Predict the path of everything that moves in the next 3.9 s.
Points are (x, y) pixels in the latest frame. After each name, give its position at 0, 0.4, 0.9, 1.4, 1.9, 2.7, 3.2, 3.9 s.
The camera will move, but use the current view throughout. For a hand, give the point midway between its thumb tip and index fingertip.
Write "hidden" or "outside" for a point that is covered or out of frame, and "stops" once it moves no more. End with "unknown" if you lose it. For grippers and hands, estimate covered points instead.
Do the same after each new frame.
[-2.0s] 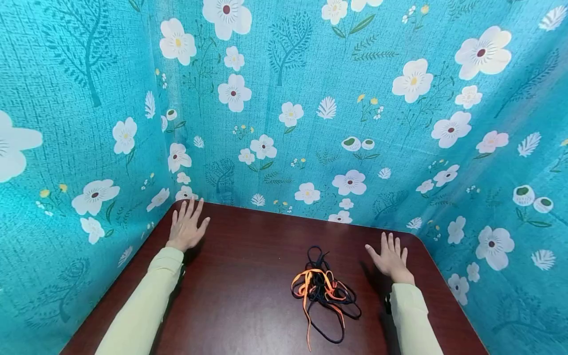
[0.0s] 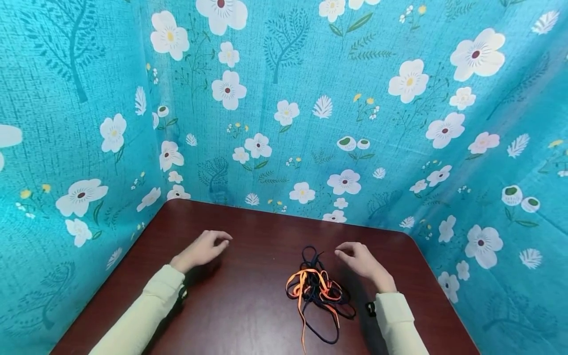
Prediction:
orange shoelace: (313, 274) (314, 274) (310, 272) (297, 277) (297, 271) (293, 256) (288, 248) (276, 241)
left hand: (235, 242) (264, 271) (288, 275) (305, 283) (288, 268) (248, 250) (231, 241) (197, 217)
right hand: (340, 252) (322, 280) (318, 280) (303, 283) (309, 283) (333, 266) (345, 259) (355, 262)

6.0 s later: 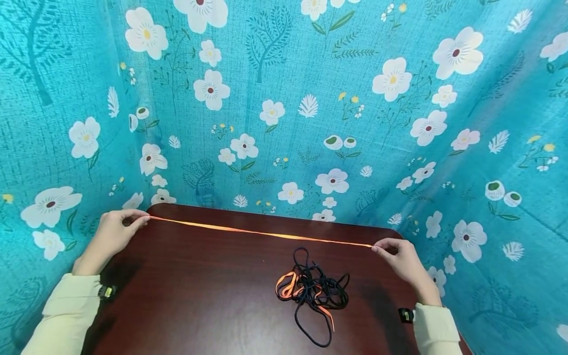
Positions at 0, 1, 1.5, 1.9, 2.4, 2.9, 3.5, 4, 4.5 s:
orange shoelace: (260, 234) (269, 238) (271, 234) (272, 224) stops
left hand: (151, 218) (178, 225) (186, 219) (187, 218) (191, 220) (192, 218) (205, 216) (247, 238) (282, 283)
right hand: (379, 249) (371, 240) (366, 235) (362, 233) (359, 234) (359, 236) (358, 234) (337, 241) (308, 271)

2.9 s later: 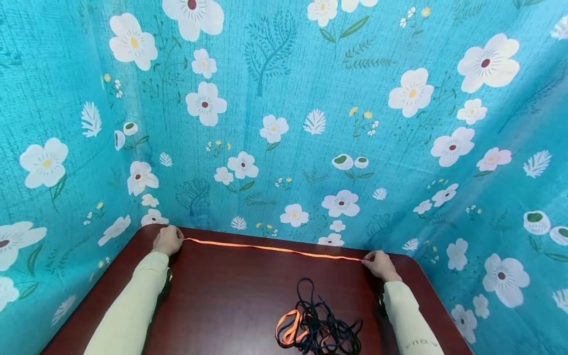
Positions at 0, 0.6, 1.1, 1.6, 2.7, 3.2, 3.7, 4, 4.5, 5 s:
orange shoelace: (290, 327) (290, 327) (290, 327) (290, 327) (285, 329) (285, 329) (281, 321) (274, 317) (272, 316) (264, 305)
left hand: (184, 241) (198, 240) (243, 270) (283, 325) (281, 330) (286, 332) (276, 325) (271, 319) (268, 320) (261, 311)
right hand: (370, 262) (370, 261) (347, 272) (314, 311) (291, 339) (292, 342) (297, 340) (297, 339) (297, 335) (306, 316)

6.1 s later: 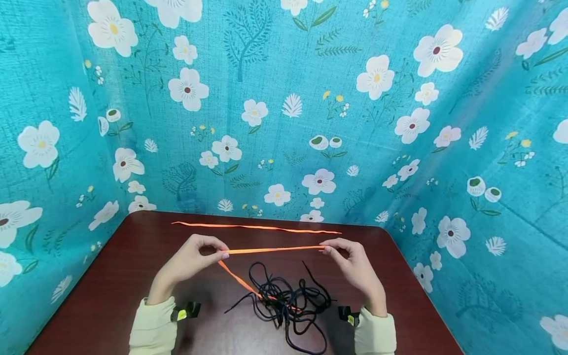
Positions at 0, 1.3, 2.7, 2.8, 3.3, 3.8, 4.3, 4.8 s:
orange shoelace: (248, 251) (260, 249) (258, 244) (258, 246) (258, 246) (257, 248) (256, 254) (256, 238)
left hand: (232, 256) (191, 240) (169, 231) (168, 231) (165, 232) (160, 226) (155, 230) (164, 231)
right hand: (327, 249) (356, 245) (362, 250) stops

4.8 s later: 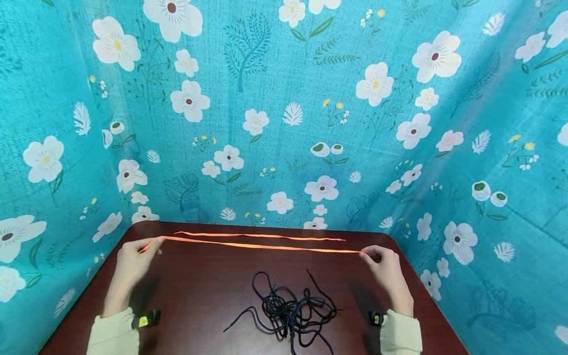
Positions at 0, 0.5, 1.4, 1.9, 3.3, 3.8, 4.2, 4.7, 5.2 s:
orange shoelace: (258, 247) (265, 240) (271, 239) (267, 239) stops
left hand: (167, 240) (178, 229) (186, 231) (183, 233) (182, 234) (183, 233) (180, 233) (196, 231) (236, 242)
right hand: (366, 254) (369, 248) (368, 244) (361, 247) (351, 247) (350, 245) (350, 243) (333, 248) (326, 269)

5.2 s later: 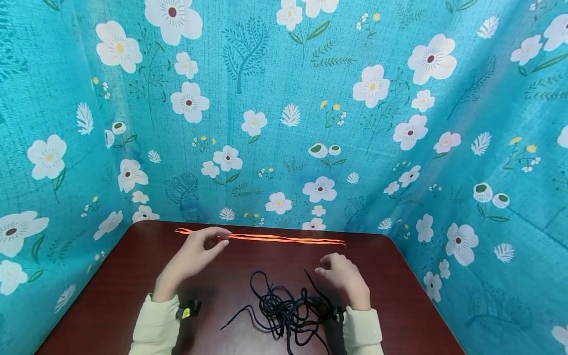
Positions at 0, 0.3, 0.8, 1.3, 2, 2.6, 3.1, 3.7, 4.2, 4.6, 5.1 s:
tangled black shoelaces: (287, 311) (287, 311) (287, 310) (285, 309) (285, 308) (282, 311) (279, 309) (274, 310) (254, 313) (221, 307) (220, 308)
left hand: (233, 241) (244, 245) (248, 247) (265, 260) (293, 279) (285, 288) (276, 279) (269, 270) (234, 254) (218, 247) (216, 246)
right hand: (323, 269) (322, 287) (334, 295) (311, 269) (294, 270) (293, 273) (294, 274) (301, 268) (321, 255) (341, 244) (362, 236)

